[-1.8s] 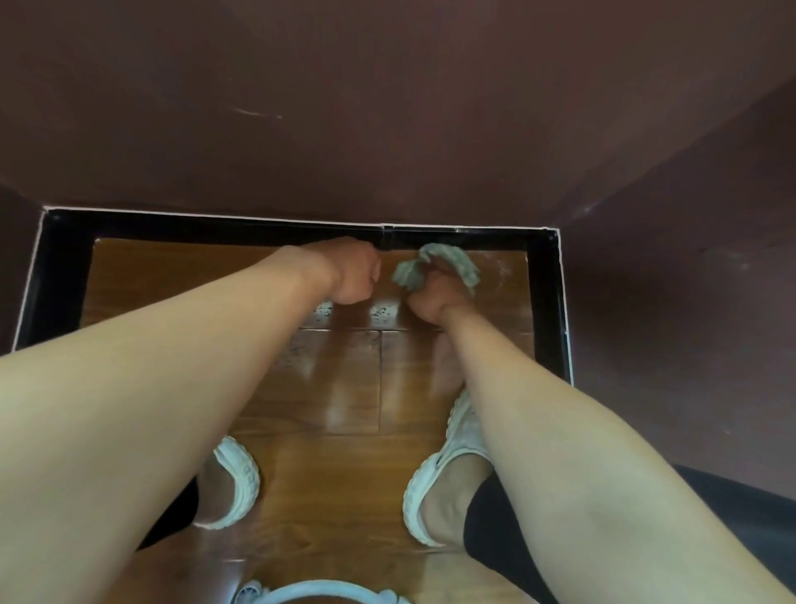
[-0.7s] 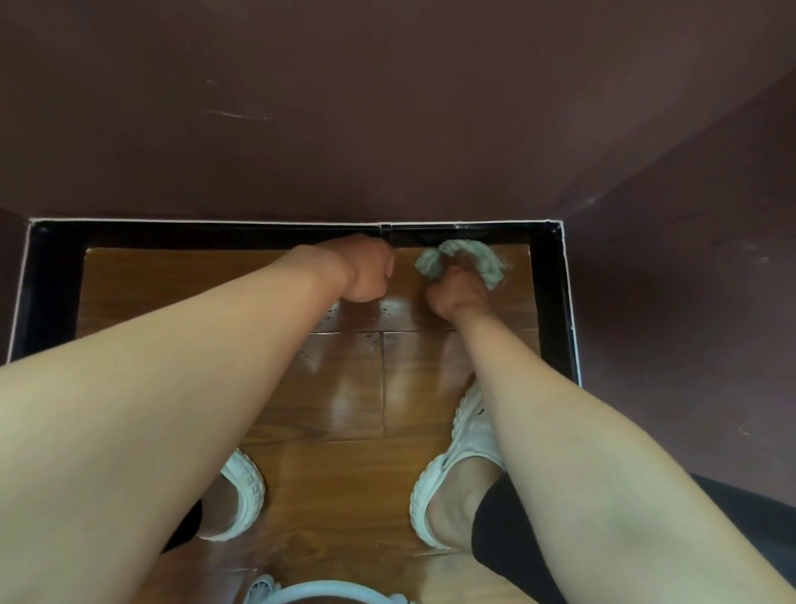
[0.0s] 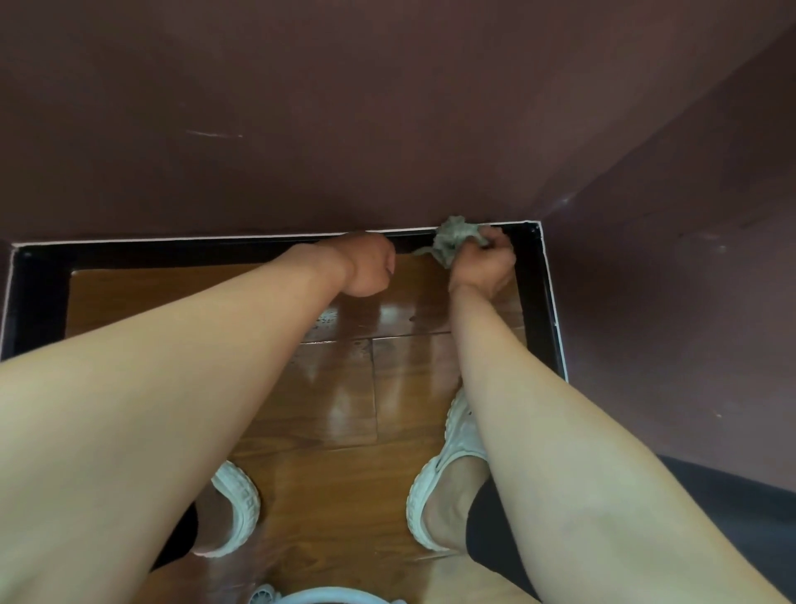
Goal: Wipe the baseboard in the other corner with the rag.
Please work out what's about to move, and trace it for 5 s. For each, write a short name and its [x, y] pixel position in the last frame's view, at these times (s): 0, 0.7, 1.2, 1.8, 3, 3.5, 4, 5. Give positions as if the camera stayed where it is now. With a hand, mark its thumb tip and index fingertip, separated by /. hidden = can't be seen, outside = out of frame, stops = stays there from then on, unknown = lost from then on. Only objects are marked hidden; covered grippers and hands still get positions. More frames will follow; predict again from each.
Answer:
light green rag: [454, 239] [443, 239] [432, 244] [439, 291] [486, 256] [483, 258] [484, 258] [486, 265]
left hand: [380, 270]/[391, 278] [369, 273]/[372, 286] [362, 275]/[365, 287] [378, 282]/[377, 291] [449, 270]/[445, 280] [454, 274]/[456, 282] [444, 275]/[447, 283] [443, 282]/[448, 288]
right hand: [471, 245]/[474, 231] [447, 246]/[446, 228] [445, 250]/[431, 236] [464, 265]/[465, 272] [457, 268]/[469, 265] [458, 275]/[470, 263] [453, 273]/[476, 256] [482, 272]/[510, 261]

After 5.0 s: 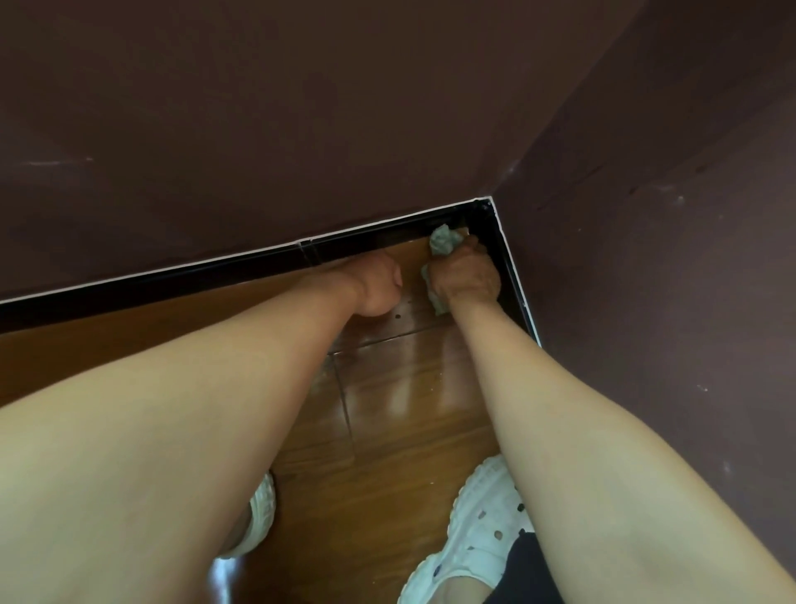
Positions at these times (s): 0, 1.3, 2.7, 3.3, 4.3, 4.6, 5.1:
light green rag: [443, 253] [437, 251] [474, 233] [478, 255] [505, 470] [514, 536] [556, 527]
left hand: [395, 282]/[403, 286] [370, 286]/[380, 289] [374, 320]/[385, 329] [410, 346]/[419, 356] [450, 488]/[457, 483] [497, 508]/[465, 457] [514, 504]/[534, 458]
right hand: [440, 262]/[468, 245] [422, 272]/[435, 237] [470, 252]/[484, 233] [471, 278]/[483, 249] [553, 482]/[519, 442] [529, 573]/[529, 506] [534, 578]/[546, 530]

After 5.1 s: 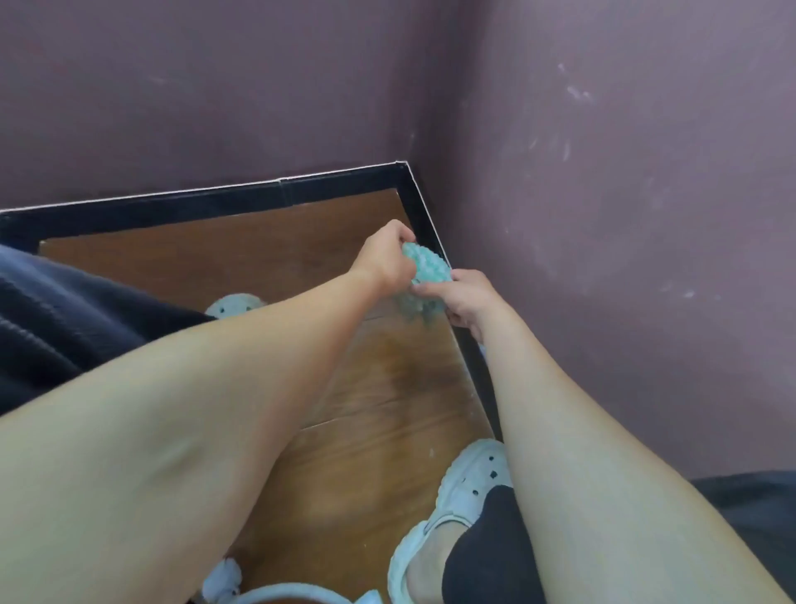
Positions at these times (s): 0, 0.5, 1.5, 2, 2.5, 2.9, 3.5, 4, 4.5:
light green rag: [425, 276] [397, 234] [405, 223] [437, 283] [454, 295] [447, 274] [447, 278] [437, 290] [446, 310]
left hand: [401, 263]/[412, 242] [385, 235]/[393, 227] [412, 230]/[418, 219] [432, 282]/[440, 266] [445, 302]/[457, 291] [455, 296]/[457, 274] [449, 303]/[455, 281] [448, 306]/[440, 286] [439, 324]/[451, 307]
right hand: [410, 292]/[423, 288] [411, 242]/[410, 236] [418, 253]/[405, 268] [439, 303]/[428, 307] [446, 331]/[432, 329] [453, 351]/[442, 350] [455, 351]/[445, 350] [455, 357]/[446, 356] [458, 363]/[446, 361]

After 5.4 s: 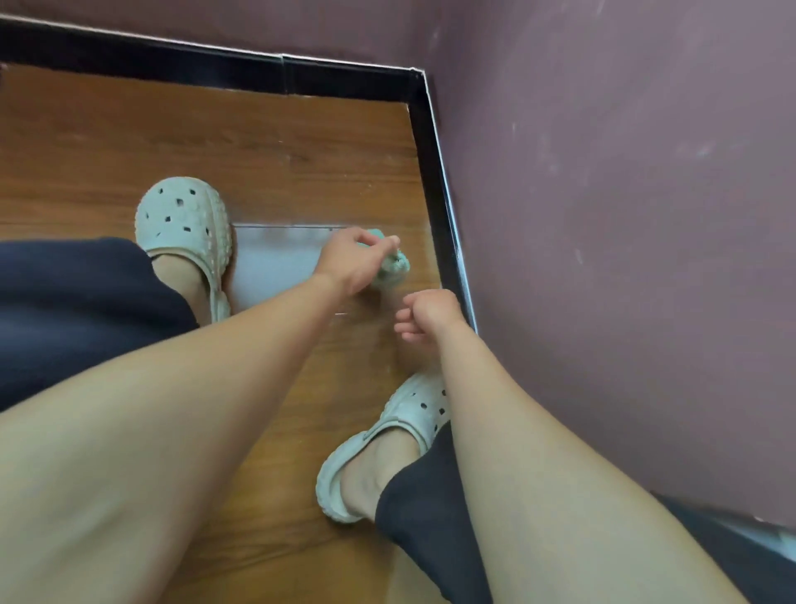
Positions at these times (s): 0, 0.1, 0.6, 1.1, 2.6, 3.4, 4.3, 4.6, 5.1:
light green rag: [388, 258] [384, 265] [377, 290] [420, 331] [457, 257] [474, 314] [468, 288] [473, 333] [475, 337]
left hand: [402, 236]/[385, 251] [397, 242]/[378, 252] [374, 277]/[362, 243] [412, 304]/[410, 303] [457, 284]/[458, 258] [467, 332]/[470, 306] [470, 301]/[475, 281] [462, 343]/[474, 329] [464, 351]/[477, 345]
right hand: [416, 308]/[401, 305] [412, 302]/[396, 301] [433, 324]/[409, 313] [517, 362]/[487, 345] [453, 314]/[442, 313] [439, 368]/[433, 369] [466, 389]/[452, 389] [464, 393]/[456, 392] [471, 395]/[454, 386]

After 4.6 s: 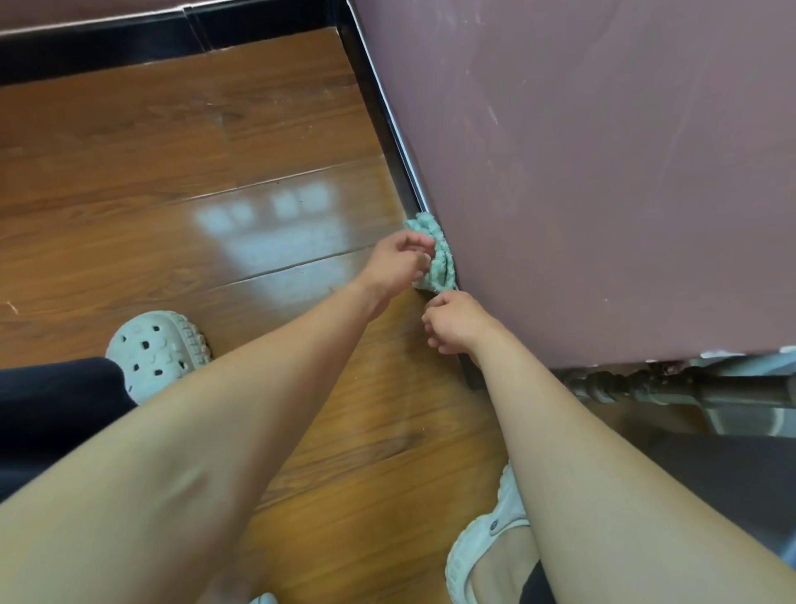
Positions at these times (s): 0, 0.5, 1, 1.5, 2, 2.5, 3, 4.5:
light green rag: [433, 252] [436, 256] [418, 255] [408, 235] [422, 271] [444, 324] [462, 325] [468, 344]
left hand: [423, 265]/[434, 248] [428, 273]/[439, 264] [427, 255]/[421, 248] [405, 227]/[405, 221] [413, 264]/[415, 259] [439, 317]/[448, 316] [456, 310]/[463, 317] [464, 331]/[463, 333]
right hand: [429, 314]/[421, 315] [437, 315]/[421, 310] [441, 314]/[422, 314] [446, 317]/[423, 315] [438, 336]/[417, 330] [450, 366]/[431, 357] [466, 416]/[449, 412] [475, 405]/[460, 406]

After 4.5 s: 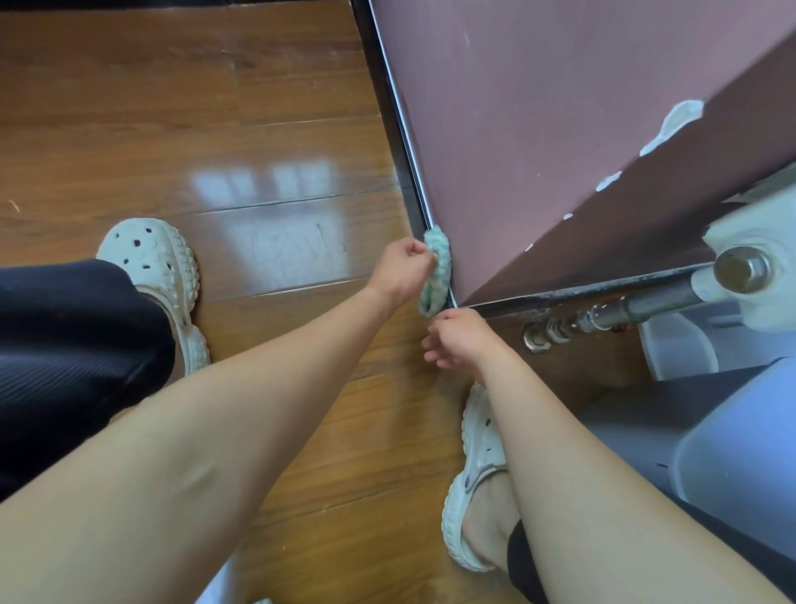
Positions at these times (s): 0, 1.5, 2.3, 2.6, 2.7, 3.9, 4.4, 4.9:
light green rag: [435, 270] [388, 227] [442, 339] [453, 340] [467, 352] [471, 329] [520, 308] [510, 308]
left hand: [433, 258]/[432, 259] [385, 240]/[386, 224] [435, 348]/[440, 347] [440, 331]/[452, 328] [459, 343]/[475, 339] [419, 309]/[426, 315] [427, 322]/[433, 327] [421, 327]/[426, 335]
right hand: [437, 328]/[424, 330] [440, 327]/[425, 329] [446, 361]/[434, 362] [445, 349]/[461, 323] [450, 359]/[454, 334] [472, 339]/[471, 335] [512, 322]/[508, 322] [510, 331]/[504, 316]

